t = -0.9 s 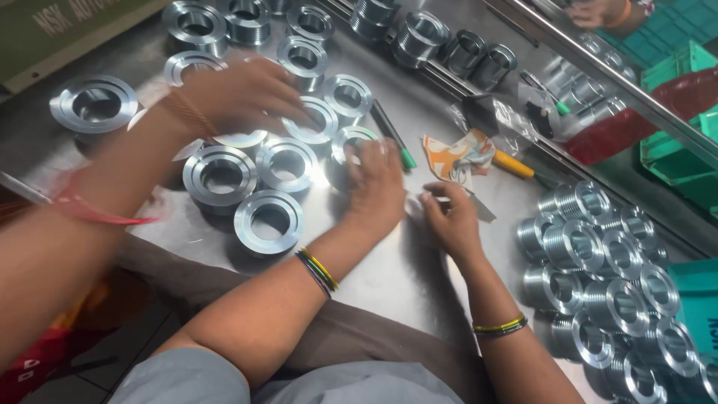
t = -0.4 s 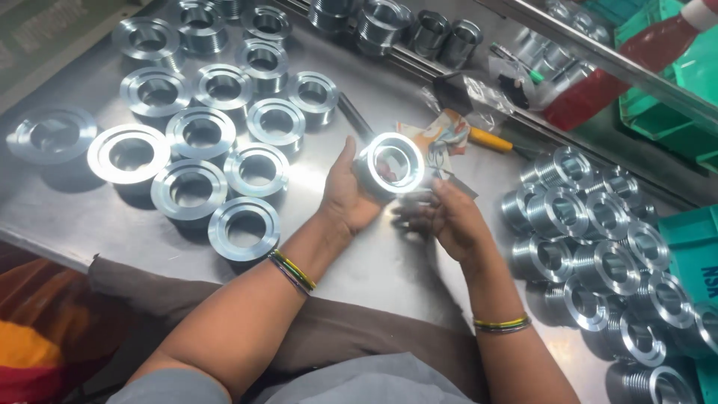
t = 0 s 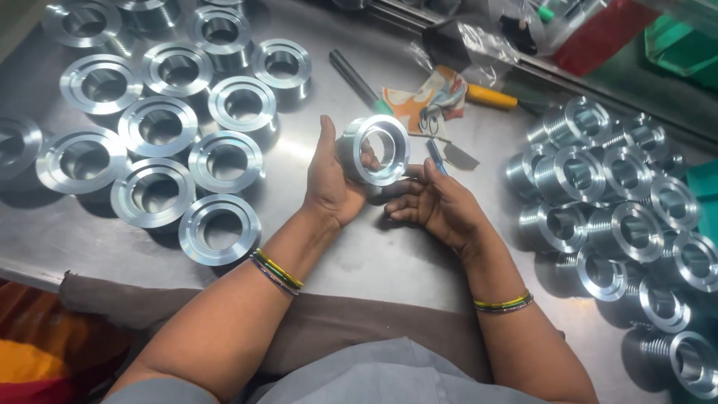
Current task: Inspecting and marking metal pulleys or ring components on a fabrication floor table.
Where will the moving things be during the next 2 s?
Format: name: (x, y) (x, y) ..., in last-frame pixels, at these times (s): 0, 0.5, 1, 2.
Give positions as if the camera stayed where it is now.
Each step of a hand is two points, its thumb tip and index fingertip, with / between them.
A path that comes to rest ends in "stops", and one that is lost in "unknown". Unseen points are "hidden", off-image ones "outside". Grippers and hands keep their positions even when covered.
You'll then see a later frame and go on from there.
grooved silver metal pulley: (376, 150) (365, 155) (405, 169) (400, 178)
left hand: (320, 117)/(362, 144) (333, 129)/(341, 158) (413, 198)/(405, 169) (409, 206)/(406, 174)
right hand: (432, 158)/(393, 173) (437, 157)/(397, 183) (422, 181)/(414, 149) (417, 187)/(409, 152)

